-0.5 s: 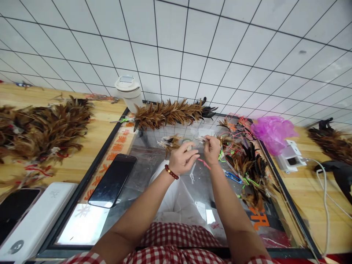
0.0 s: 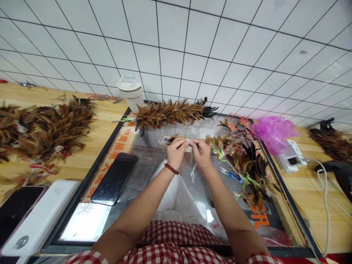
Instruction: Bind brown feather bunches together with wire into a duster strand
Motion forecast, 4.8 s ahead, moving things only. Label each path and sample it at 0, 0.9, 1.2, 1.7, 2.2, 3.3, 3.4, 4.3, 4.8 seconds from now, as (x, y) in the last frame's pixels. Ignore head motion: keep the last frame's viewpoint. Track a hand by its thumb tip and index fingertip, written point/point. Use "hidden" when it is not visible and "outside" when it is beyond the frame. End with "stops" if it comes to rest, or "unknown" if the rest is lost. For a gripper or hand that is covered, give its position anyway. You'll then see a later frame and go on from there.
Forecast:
small brown feather bunch: (172, 141) (175, 145) (173, 144) (169, 148) stops
white string: (193, 173) (193, 173) (193, 173) (193, 173) (193, 173) (193, 173) (193, 173) (189, 176) (187, 177)
red string: (204, 166) (201, 174) (201, 174) (201, 174) (201, 174) (201, 174) (201, 174) hidden hidden
right hand: (192, 143)/(190, 144) (190, 143)/(189, 143) (184, 139)/(178, 135) (173, 149)/(173, 149) (177, 161)/(173, 154) (206, 168)/(200, 169) (202, 173)/(195, 174) unknown

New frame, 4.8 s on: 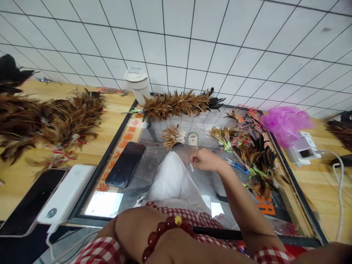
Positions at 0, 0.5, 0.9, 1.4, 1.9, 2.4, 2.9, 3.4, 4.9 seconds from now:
white string: (191, 166) (207, 138) (202, 140) (204, 138) (204, 164) (208, 165) (212, 163) (212, 164) (211, 172)
red string: hidden (205, 157) (206, 154) (207, 155) (204, 157) (209, 139) (215, 130) (213, 124) (208, 181)
right hand: (195, 163)/(192, 165) (203, 146)/(202, 148) (205, 141)/(204, 142) (205, 136)/(204, 138) (206, 158)/(206, 161) (207, 139)/(208, 141) (209, 134)/(208, 137) (208, 138)/(204, 137) (212, 157)/(205, 159)

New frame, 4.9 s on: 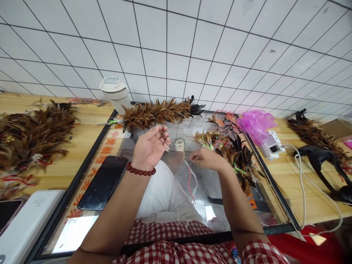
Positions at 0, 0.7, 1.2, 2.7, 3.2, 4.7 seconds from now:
brown feather tuft: (201, 138) (198, 139) (178, 141) (162, 135) (173, 137) (159, 131)
dark brown feather tuft: hidden hidden (191, 152) (180, 153) stops
neon green string: hidden (201, 139) (186, 148) (172, 134) (194, 139) (179, 148)
left hand: (161, 128)/(161, 128) (181, 140)/(180, 141) (188, 140)/(186, 144) (174, 129)/(173, 134) (186, 139)/(187, 141) (159, 124)/(163, 133)
right hand: (198, 163)/(191, 165) (206, 146)/(204, 147) (195, 152)/(193, 153) (188, 148)/(188, 155) (194, 140)/(192, 143) (185, 162)/(187, 166)

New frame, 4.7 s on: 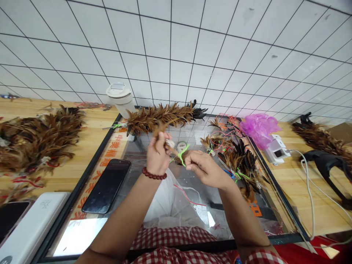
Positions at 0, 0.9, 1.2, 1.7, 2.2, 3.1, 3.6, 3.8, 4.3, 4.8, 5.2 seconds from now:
brown feather tuft: (163, 136) (176, 140) (168, 138) (168, 148) hidden hidden hidden hidden hidden hidden hidden
dark brown feather tuft: (181, 159) (181, 159) (181, 159) (185, 161) (189, 152) (186, 156) (189, 155) (185, 152) stops
neon green string: (182, 153) (195, 175) stops
neon green string: hidden hidden hidden (174, 162) (182, 141) (189, 149) (194, 156) (189, 147) stops
left hand: (163, 129)/(165, 138) (179, 137)/(182, 142) (184, 152)/(192, 151) (166, 154)/(164, 159) (172, 147)/(176, 148) (192, 148)/(193, 152) (189, 156)/(194, 159) (187, 150)/(192, 152) (182, 150)/(189, 149) (187, 148)/(190, 147) (190, 149)/(193, 154)
right hand: (187, 166)/(189, 170) (187, 148)/(186, 147) (188, 151)/(185, 152) (185, 160)/(182, 159) (189, 147)/(191, 150) (197, 142)/(196, 144) (201, 143)/(199, 146) (200, 142)/(202, 144) (198, 146)/(197, 149) (192, 150)/(188, 149) (194, 149)/(191, 150)

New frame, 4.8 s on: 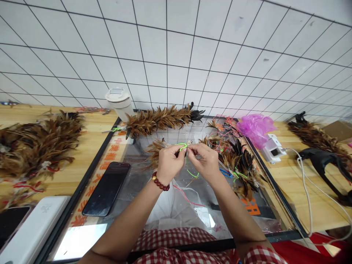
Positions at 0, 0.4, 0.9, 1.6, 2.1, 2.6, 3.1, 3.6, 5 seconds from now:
white string: (191, 191) (191, 191) (191, 191) (191, 191) (191, 191) (191, 191) (191, 191) (195, 195) (187, 233)
red string: (190, 202) (190, 202) (190, 202) (190, 202) (190, 202) (190, 202) (190, 202) (199, 209) hidden
dark brown feather tuft: (181, 153) (182, 154) (170, 158) (171, 162) (171, 162) hidden hidden hidden hidden
neon green string: (193, 175) (193, 175) (193, 175) (193, 175) (193, 175) (193, 175) (198, 184) (193, 190) (193, 199)
neon green string: (182, 146) (184, 147) (221, 135) (201, 146) (193, 156) stops
left hand: (185, 149)/(188, 148) (187, 150)/(191, 155) (175, 152)/(172, 159) (176, 167)/(173, 136) (160, 165)/(161, 135) (178, 158)/(180, 144) (189, 170)/(193, 167) (194, 176)/(192, 160) (191, 174)/(193, 171)
right hand: (190, 151)/(186, 150) (191, 150)/(189, 151) (222, 137)/(223, 139) (208, 146)/(208, 147) (203, 152)/(200, 150) (190, 199)/(192, 178) (203, 176)/(200, 172) (201, 172)/(201, 170) (194, 179)/(192, 178)

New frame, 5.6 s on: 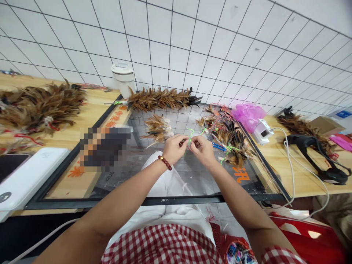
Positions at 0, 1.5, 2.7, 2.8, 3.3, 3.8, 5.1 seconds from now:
white string: (181, 179) (183, 179) (197, 149) (198, 150) (202, 154) (195, 151) hidden
red string: hidden (192, 149) (196, 151) (198, 152) (202, 155) (195, 153) (209, 160)
neon green string: (190, 142) (189, 139) (193, 136) (194, 135) (195, 159) (191, 155) (202, 155)
left hand: (187, 141)/(190, 140) (187, 142)/(185, 141) (181, 139)/(178, 143) (178, 138)/(175, 142) (196, 149)/(191, 152) (186, 140)/(187, 141) (165, 132)/(171, 124)
right hand: (192, 143)/(191, 145) (193, 141)/(191, 140) (205, 135)/(205, 136) (209, 133)/(209, 134) (206, 134)/(207, 134) (198, 138)/(199, 138) (191, 182)/(184, 180)

